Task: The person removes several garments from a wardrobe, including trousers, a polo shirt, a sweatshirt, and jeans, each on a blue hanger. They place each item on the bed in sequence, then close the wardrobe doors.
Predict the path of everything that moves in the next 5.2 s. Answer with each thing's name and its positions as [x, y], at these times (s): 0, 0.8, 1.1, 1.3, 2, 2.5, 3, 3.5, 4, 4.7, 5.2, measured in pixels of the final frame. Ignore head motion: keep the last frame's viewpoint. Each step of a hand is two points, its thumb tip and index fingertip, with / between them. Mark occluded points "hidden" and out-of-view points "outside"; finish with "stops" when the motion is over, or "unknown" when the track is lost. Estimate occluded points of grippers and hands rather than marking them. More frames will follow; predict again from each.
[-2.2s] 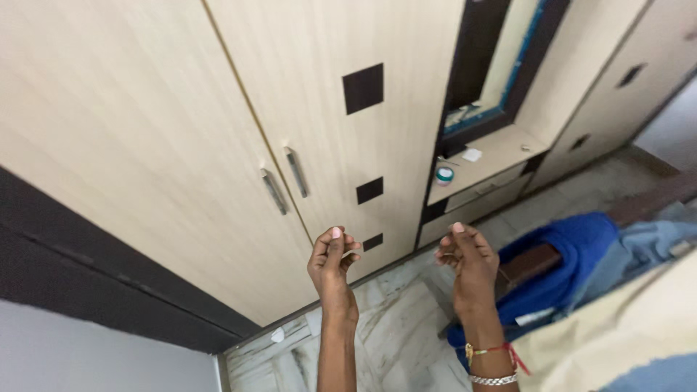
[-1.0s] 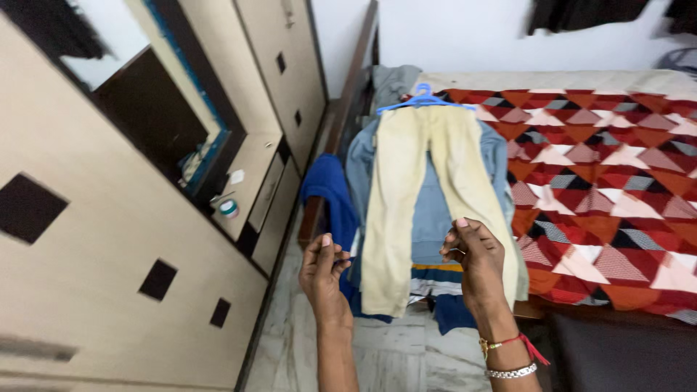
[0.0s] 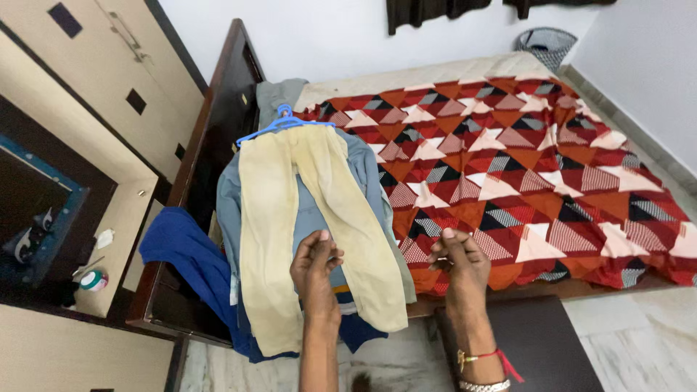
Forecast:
beige trousers on a blue hanger: [297, 166] [297, 166] [297, 166] [297, 166] [297, 166] [297, 166] [293, 166] [292, 170] [304, 175] [381, 171] [445, 135]
left hand: [326, 236]/[328, 235] [340, 156]/[340, 157] [315, 150]/[315, 152] [303, 161]/[304, 163] [298, 153]/[300, 157] [274, 155]/[275, 157] [268, 156]/[267, 159] [301, 200]/[301, 204] [321, 204]/[321, 208] [329, 131]/[291, 137] [401, 87]/[387, 85]
right hand: [449, 234]/[441, 239] [409, 160]/[405, 164] [381, 148]/[379, 151] [368, 156]/[368, 161] [335, 151]/[337, 157] [319, 141]/[322, 147] [321, 139]/[334, 120] [320, 140]/[326, 133] [333, 137]/[337, 135] [437, 103]/[439, 101] [511, 53]/[510, 52]

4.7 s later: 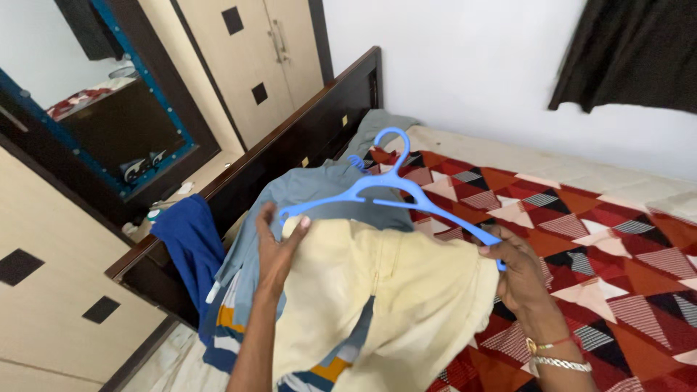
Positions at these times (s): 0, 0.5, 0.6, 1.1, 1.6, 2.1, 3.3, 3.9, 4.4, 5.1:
beige trousers on a blue hanger: [375, 289] [473, 301] [502, 301] outside outside outside outside outside outside outside
left hand: [306, 220]/[271, 204] [399, 216]/[398, 200] [429, 209]/[425, 184] [617, 246]/[588, 209] [652, 293]/[637, 255] [578, 272]/[567, 253] [437, 314]/[417, 309] [431, 333]/[412, 305] [433, 321]/[417, 310] outside/[617, 349]
right hand: [484, 247]/[490, 246] [657, 237]/[657, 232] outside outside outside outside outside outside outside outside

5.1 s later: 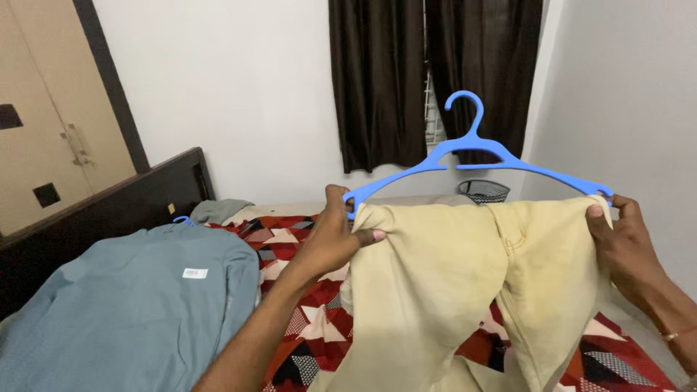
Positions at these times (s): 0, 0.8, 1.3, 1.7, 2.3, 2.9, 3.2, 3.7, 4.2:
beige trousers on a blue hanger: [501, 289] outside outside outside [634, 333] [558, 270] [494, 286] [494, 286] [495, 293]
left hand: [384, 233]/[350, 203] [588, 145]/[493, 143] outside/[676, 187] [653, 323]/[589, 287] [520, 287]/[500, 270] [472, 233]/[455, 234] [458, 286]/[430, 269] [473, 382]/[456, 379] outside
right hand: [592, 206]/[603, 202] outside outside outside outside [632, 242]/[647, 242] [581, 275]/[603, 263] outside outside

